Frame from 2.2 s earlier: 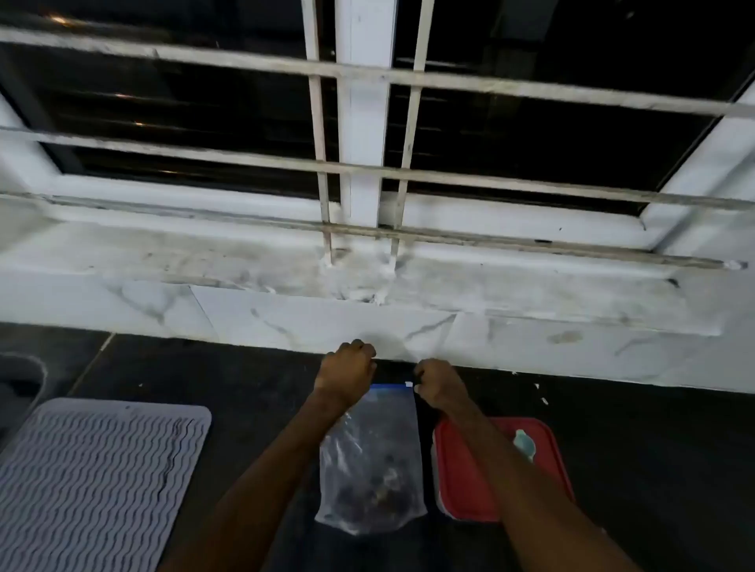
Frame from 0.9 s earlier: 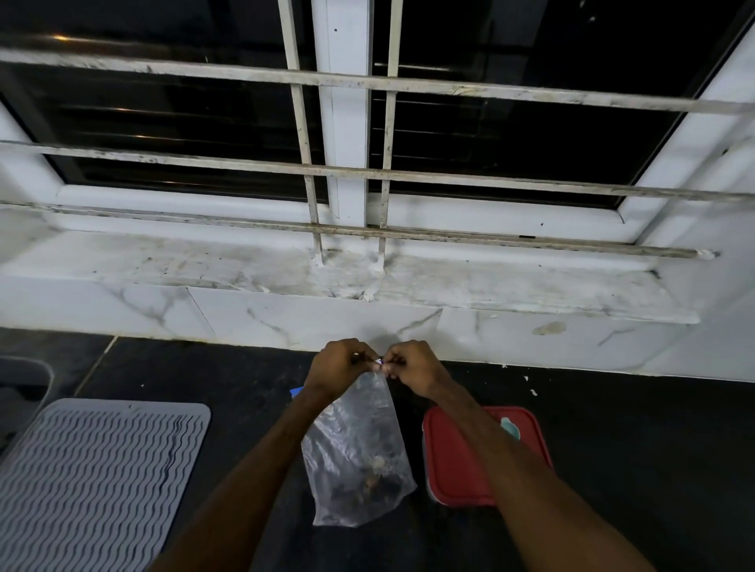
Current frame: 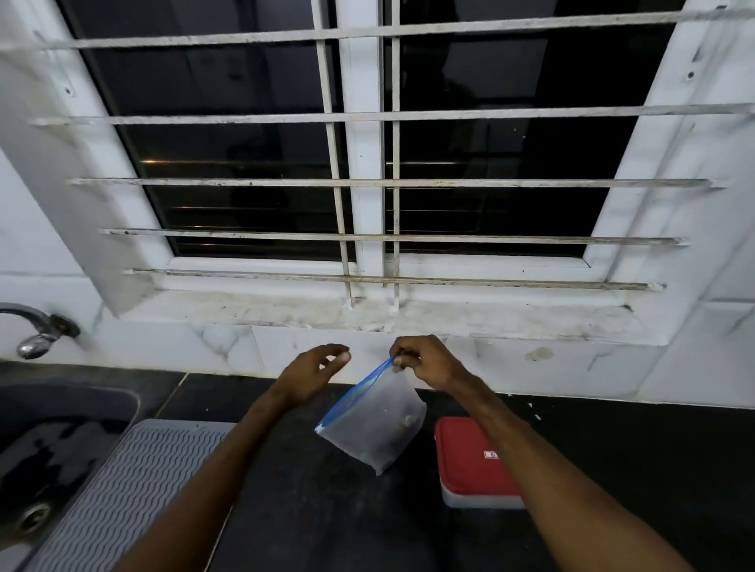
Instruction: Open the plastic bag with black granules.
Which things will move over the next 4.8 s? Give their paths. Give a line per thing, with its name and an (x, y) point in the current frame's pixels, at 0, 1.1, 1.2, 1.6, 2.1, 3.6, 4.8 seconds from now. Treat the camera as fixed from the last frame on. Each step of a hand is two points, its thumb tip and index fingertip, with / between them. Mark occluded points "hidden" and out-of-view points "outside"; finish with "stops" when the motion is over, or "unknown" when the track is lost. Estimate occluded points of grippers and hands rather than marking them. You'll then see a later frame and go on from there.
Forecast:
clear zip bag of black granules: (374, 418) (397, 445) (399, 448) (389, 437) (388, 450) (392, 437) (378, 423)
left hand: (350, 360)/(349, 354) (383, 382)/(384, 396) (383, 385)/(385, 399) (363, 401)/(364, 409) (389, 385)/(383, 395) (380, 385)/(367, 396) (366, 369)/(365, 374)
right hand: (400, 359)/(395, 361) (380, 395)/(381, 397) (377, 401)/(380, 397) (399, 391)/(394, 397) (380, 390)/(374, 396) (377, 389)/(385, 396) (373, 352)/(351, 390)

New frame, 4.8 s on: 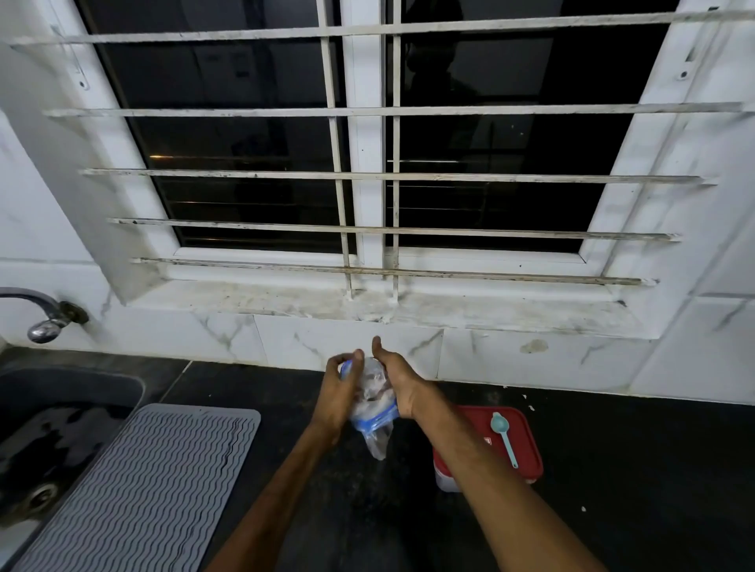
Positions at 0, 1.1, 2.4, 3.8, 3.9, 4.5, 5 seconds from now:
clear zip bag of black granules: (374, 406) (357, 408) (370, 413) (348, 421) (351, 424) (357, 444) (361, 456)
left hand: (363, 353)/(362, 359) (350, 373)/(350, 388) (358, 414)/(376, 412) (332, 394)/(336, 403) (332, 399)/(335, 406) (337, 418)/(333, 428) (346, 450)/(336, 414)
right hand: (370, 338)/(348, 374) (346, 380)/(362, 392) (393, 387)/(380, 389) (360, 412)/(385, 404) (368, 413)/(384, 417) (358, 424)/(371, 426) (373, 435)/(366, 437)

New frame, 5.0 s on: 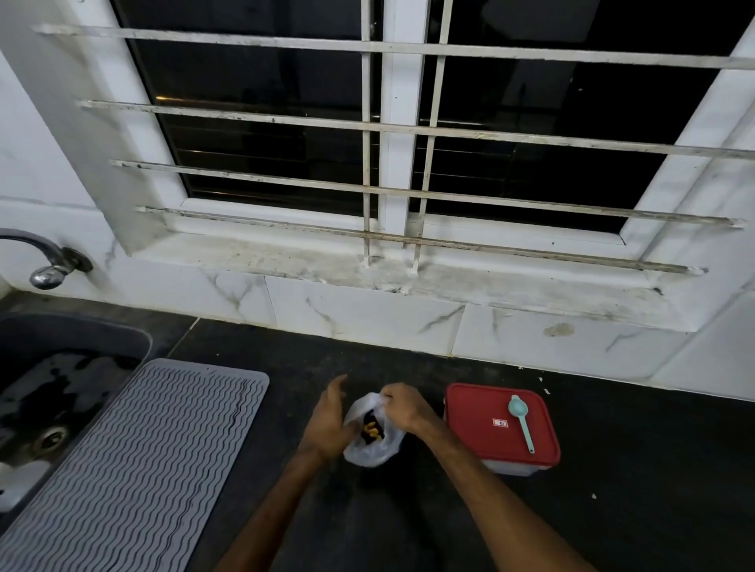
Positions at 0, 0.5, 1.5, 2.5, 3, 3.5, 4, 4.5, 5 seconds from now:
clear zip bag of black granules: (373, 429) (362, 427) (366, 419) (361, 418) (358, 416) (363, 420) (360, 421) (363, 429) (366, 415)
left hand: (357, 421)/(348, 385) (334, 418)/(335, 423) (361, 419)/(347, 377) (346, 422)/(346, 422) (341, 413)/(338, 405) (341, 412)/(341, 408) (354, 405)/(343, 403) (357, 426)/(349, 421) (358, 397)/(349, 392)
right hand: (386, 409)/(379, 410) (385, 426)/(392, 422) (381, 409)/(380, 412) (377, 437)/(381, 453) (378, 421)/(382, 424) (388, 421)/(391, 427) (365, 425)/(377, 397) (389, 411)/(388, 404) (383, 402)/(388, 396)

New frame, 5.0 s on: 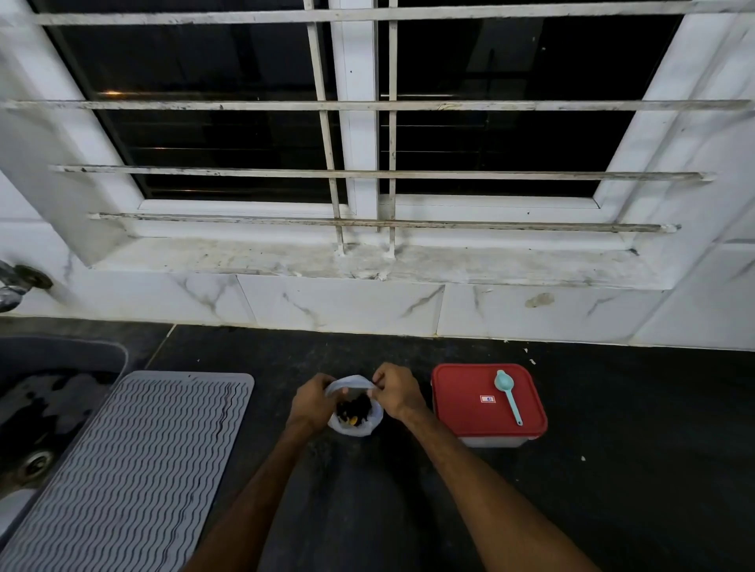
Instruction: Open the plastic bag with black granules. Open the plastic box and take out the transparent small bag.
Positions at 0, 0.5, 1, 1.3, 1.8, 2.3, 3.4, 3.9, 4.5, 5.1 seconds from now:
clear plastic box: (487, 422) (487, 422) (482, 423) (487, 425) (485, 430) (488, 433) (487, 432) (468, 421) (468, 420) (476, 422)
red box lid: (490, 400) (490, 400) (490, 400) (490, 400) (490, 400) (484, 409) (487, 372) (533, 358) (544, 371) (541, 380)
light blue spoon: (508, 394) (508, 394) (513, 385) (571, 427) (576, 441) (581, 457) stops
left hand: (345, 388)/(335, 385) (334, 379)/(321, 358) (453, 403)/(430, 399) (450, 408)/(430, 401) (446, 411)/(427, 404) (445, 443)/(440, 401) (467, 467)/(451, 423) (442, 460)/(427, 427) (417, 423)/(410, 415) (436, 410)/(432, 396)
right hand: (370, 391)/(375, 384) (453, 350)/(455, 341) (508, 390)/(507, 374) (560, 418)/(573, 414) (564, 418)/(578, 405) (439, 450)/(453, 428) (511, 375)/(497, 381) (574, 325)/(549, 334) (576, 386)/(571, 388) (500, 380)/(492, 380)

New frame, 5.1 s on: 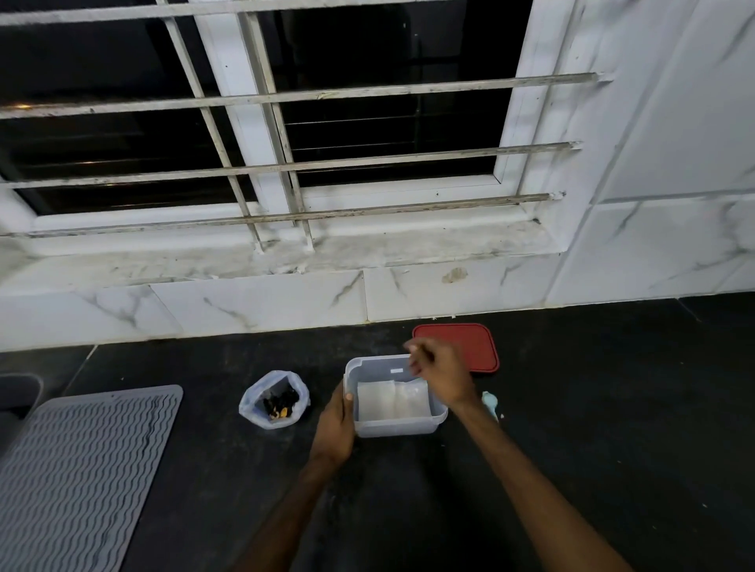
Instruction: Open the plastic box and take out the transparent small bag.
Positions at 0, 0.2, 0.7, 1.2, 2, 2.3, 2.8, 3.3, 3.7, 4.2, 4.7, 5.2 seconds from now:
small transparent bag: hidden hidden hidden (388, 401) (339, 345) (343, 359) (346, 373) (348, 368) (355, 366) (350, 368) (351, 381) (335, 375)
left hand: (352, 390)/(353, 378) (356, 394)/(360, 388) (358, 398)/(364, 399) (356, 398)/(363, 402) (342, 352)/(350, 367) (341, 373)/(342, 379) (350, 387)/(352, 387) (330, 365)/(330, 374) (337, 366)/(333, 376) (345, 368)/(345, 370) (373, 404)/(356, 343) (350, 374)/(338, 342)
right hand: (411, 353)/(404, 354) (385, 399)/(393, 381) (386, 402)/(394, 383) (390, 389)/(393, 385) (346, 359)/(350, 352) (344, 367)/(343, 366) (353, 374)/(349, 377) (370, 369)/(371, 366) (371, 361)/(381, 350) (357, 368)/(361, 364) (361, 378)/(354, 374) (343, 376)/(341, 373)

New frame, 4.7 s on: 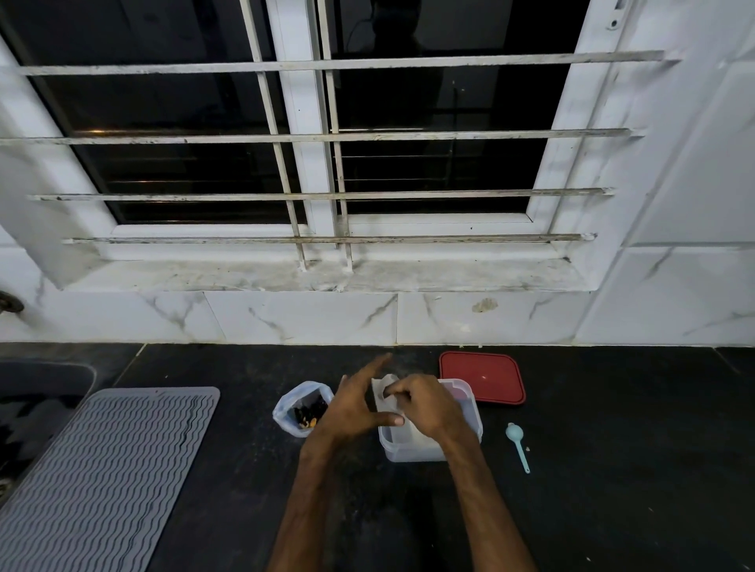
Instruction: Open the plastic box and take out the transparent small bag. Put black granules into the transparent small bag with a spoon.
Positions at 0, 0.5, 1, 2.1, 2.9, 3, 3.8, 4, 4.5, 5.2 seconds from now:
light blue spoon: (518, 445) (518, 445) (518, 445) (512, 441) (502, 455) (500, 455) (500, 458) (504, 454) (513, 363) (321, 414)
small transparent bag: (385, 395) (371, 387) (376, 387) (385, 473) (384, 469) (383, 473) (391, 468) (388, 465) (379, 473) (379, 473)
left hand: (405, 418)/(392, 359) (387, 386)/(376, 356) (393, 400)/(391, 363) (405, 485)/(381, 435) (411, 481)/(369, 430) (412, 482)/(368, 430) (407, 492)/(370, 408) (409, 497)/(365, 412) (306, 412)/(280, 401) (301, 425)/(300, 445)
right hand: (394, 393)/(387, 389) (379, 388)/(376, 387) (374, 374)/(372, 389) (497, 457)/(518, 448) (508, 469)/(512, 458) (509, 470)/(517, 459) (505, 475)/(524, 459) (508, 474)/(524, 464) (520, 375)/(517, 370) (327, 412)/(328, 416)

